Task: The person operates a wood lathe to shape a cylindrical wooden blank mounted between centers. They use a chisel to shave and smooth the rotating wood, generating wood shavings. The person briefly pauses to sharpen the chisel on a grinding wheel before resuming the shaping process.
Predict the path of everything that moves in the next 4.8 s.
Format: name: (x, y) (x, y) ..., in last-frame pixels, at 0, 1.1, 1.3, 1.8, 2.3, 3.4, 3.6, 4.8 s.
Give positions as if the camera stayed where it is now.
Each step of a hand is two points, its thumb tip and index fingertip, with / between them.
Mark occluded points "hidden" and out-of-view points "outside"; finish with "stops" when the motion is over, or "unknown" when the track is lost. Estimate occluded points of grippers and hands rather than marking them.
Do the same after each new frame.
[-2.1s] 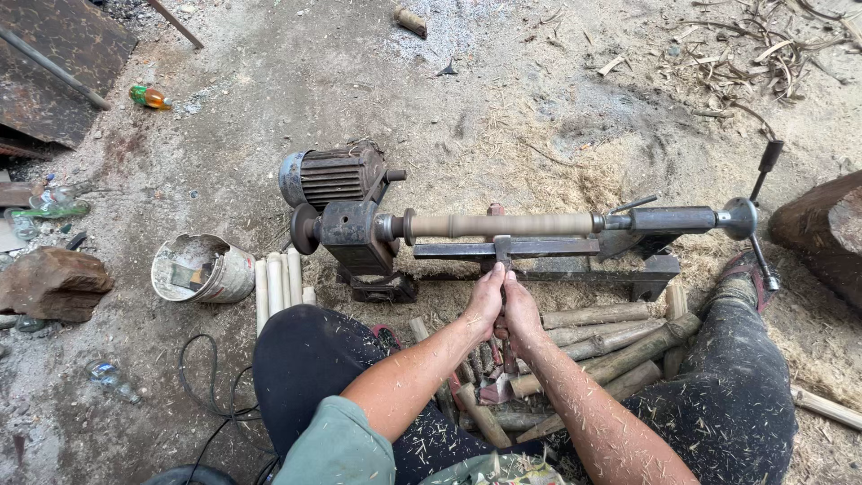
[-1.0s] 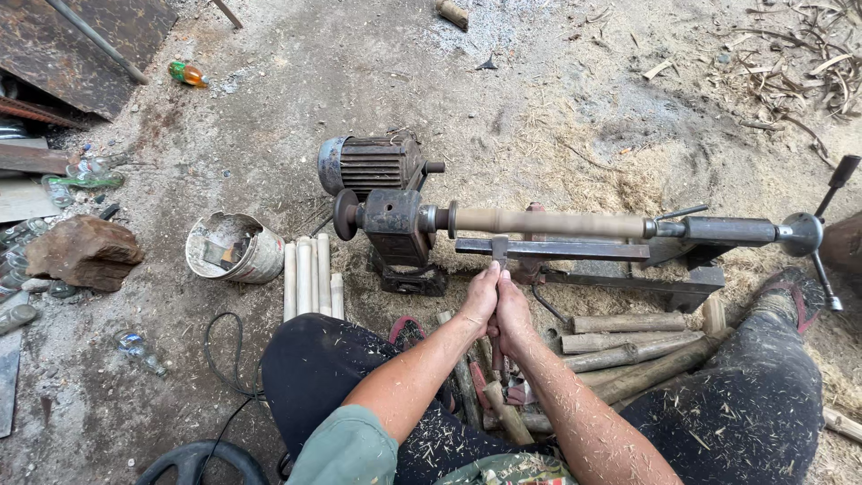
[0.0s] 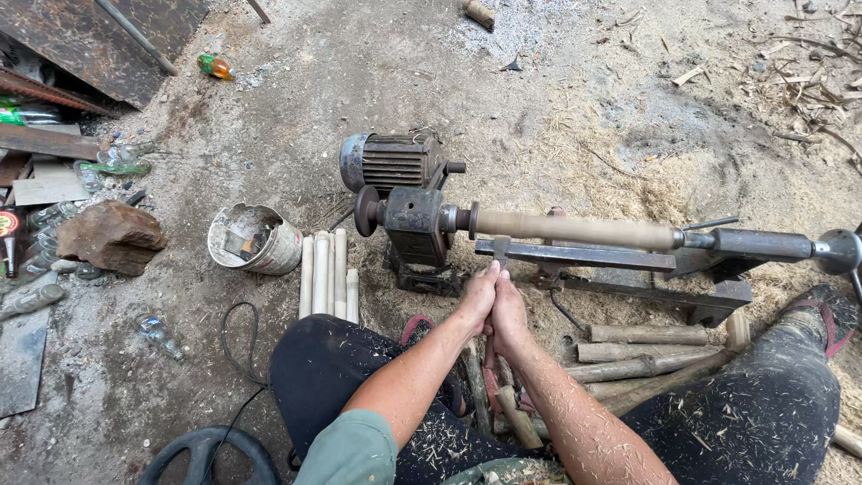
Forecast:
flat chisel with reddish-brown handle: (494, 302) (475, 297) (475, 297) (491, 300) (481, 297) (507, 299) (508, 300) (515, 303)
left hand: (493, 264)/(505, 280) (478, 255)/(492, 263) (476, 257)/(488, 278) (494, 261)/(503, 282) (480, 259)/(493, 275) (504, 262)/(517, 279) (504, 262)/(519, 279) (510, 265)/(524, 278)
right hand: (506, 275)/(484, 285) (489, 267)/(465, 281) (487, 268)/(465, 283) (500, 276)/(483, 287) (491, 269)/(468, 283) (517, 273)/(497, 290) (517, 273)/(499, 290) (522, 276)/(503, 295)

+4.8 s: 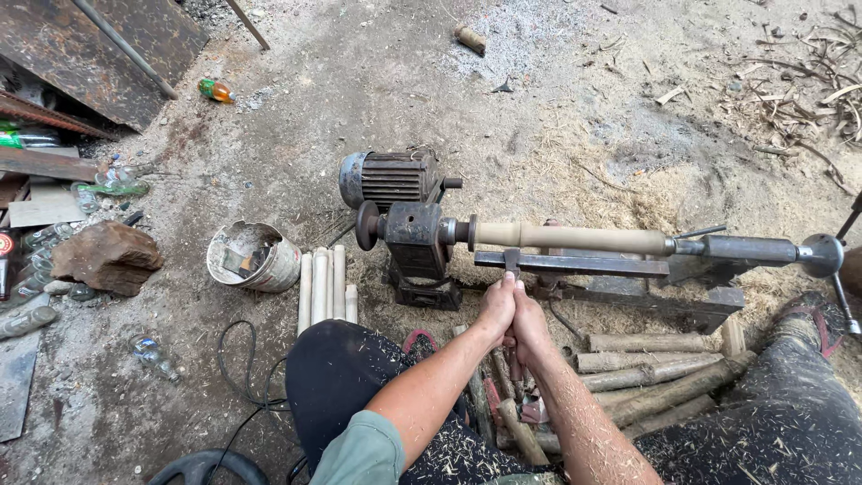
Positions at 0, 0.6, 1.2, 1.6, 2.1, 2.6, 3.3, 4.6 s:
flat chisel with reddish-brown handle: (513, 311) (514, 314) (517, 311) (515, 314) (506, 314) (494, 311) (527, 313) (514, 312)
left hand: (507, 274)/(521, 286) (509, 278)/(525, 294) (512, 275)/(528, 292) (509, 276)/(525, 289) (503, 278)/(518, 294) (494, 278)/(505, 288) (523, 276)/(538, 292) (510, 273)/(527, 289)
right hand: (520, 284)/(501, 303) (523, 285)/(505, 308) (525, 284)/(506, 301) (522, 285)/(503, 303) (515, 289)/(497, 300) (489, 297)/(486, 299) (538, 287)/(516, 311) (522, 286)/(503, 307)

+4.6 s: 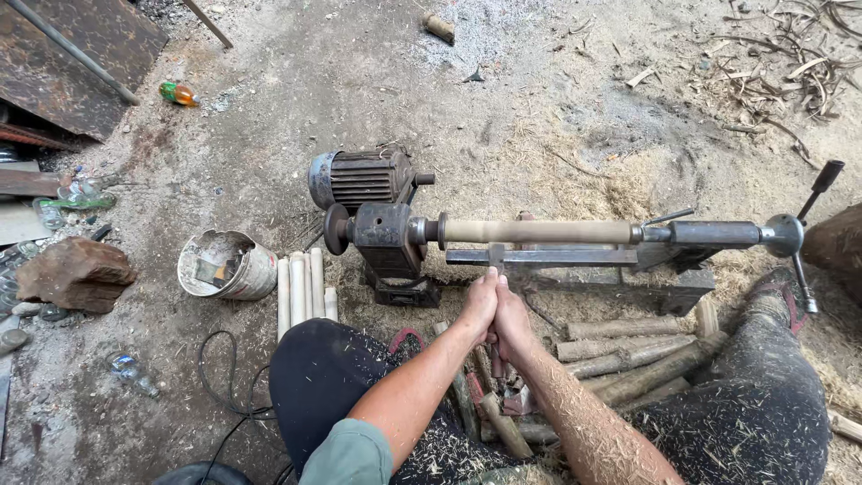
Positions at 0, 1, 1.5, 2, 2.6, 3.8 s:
flat chisel with reddish-brown handle: (496, 307) (529, 315) (557, 317) (581, 319) (613, 325) (619, 327)
left hand: (491, 267)/(508, 283) (524, 274)/(538, 294) (551, 280)/(563, 299) (578, 279)/(589, 303) (606, 279)/(619, 298) (608, 281)/(624, 297)
right hand: (503, 281)/(484, 303) (538, 289)/(516, 306) (569, 289)/(546, 306) (591, 297)/(571, 313) (622, 291)/(605, 313) (627, 294)/(607, 315)

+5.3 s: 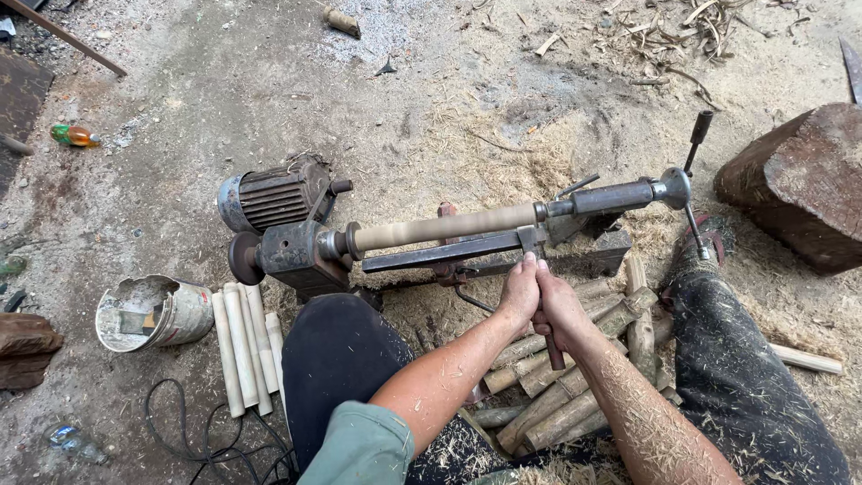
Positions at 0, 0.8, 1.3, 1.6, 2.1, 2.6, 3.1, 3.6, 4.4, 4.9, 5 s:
flat chisel with reddish-brown handle: (541, 298) (544, 297) (528, 299) (522, 262) (471, 328) hidden hidden hidden (424, 314) stops
flat chisel with dark metal handle: hidden hidden hidden hidden hidden hidden hidden (488, 339) (538, 277) (532, 275) (531, 274)
left hand: (527, 253)/(544, 273) (528, 251)/(547, 269) (513, 252)/(528, 269) (516, 233)/(513, 258) (434, 290)/(418, 305) (428, 320)/(417, 313) (455, 324)/(440, 310) (483, 330)/(460, 343) (536, 246)/(552, 267) (527, 240)/(536, 261) (527, 240)/(536, 261)
right hand: (540, 263)/(530, 291) (543, 268)/(533, 295) (526, 265)/(507, 285) (524, 236)/(520, 265) (481, 340)/(493, 338) (443, 340)/(443, 331) (440, 349)/(441, 343) (494, 345)/(502, 355) (544, 270)/(533, 292) (535, 260)/(528, 279) (534, 259)/(527, 277)

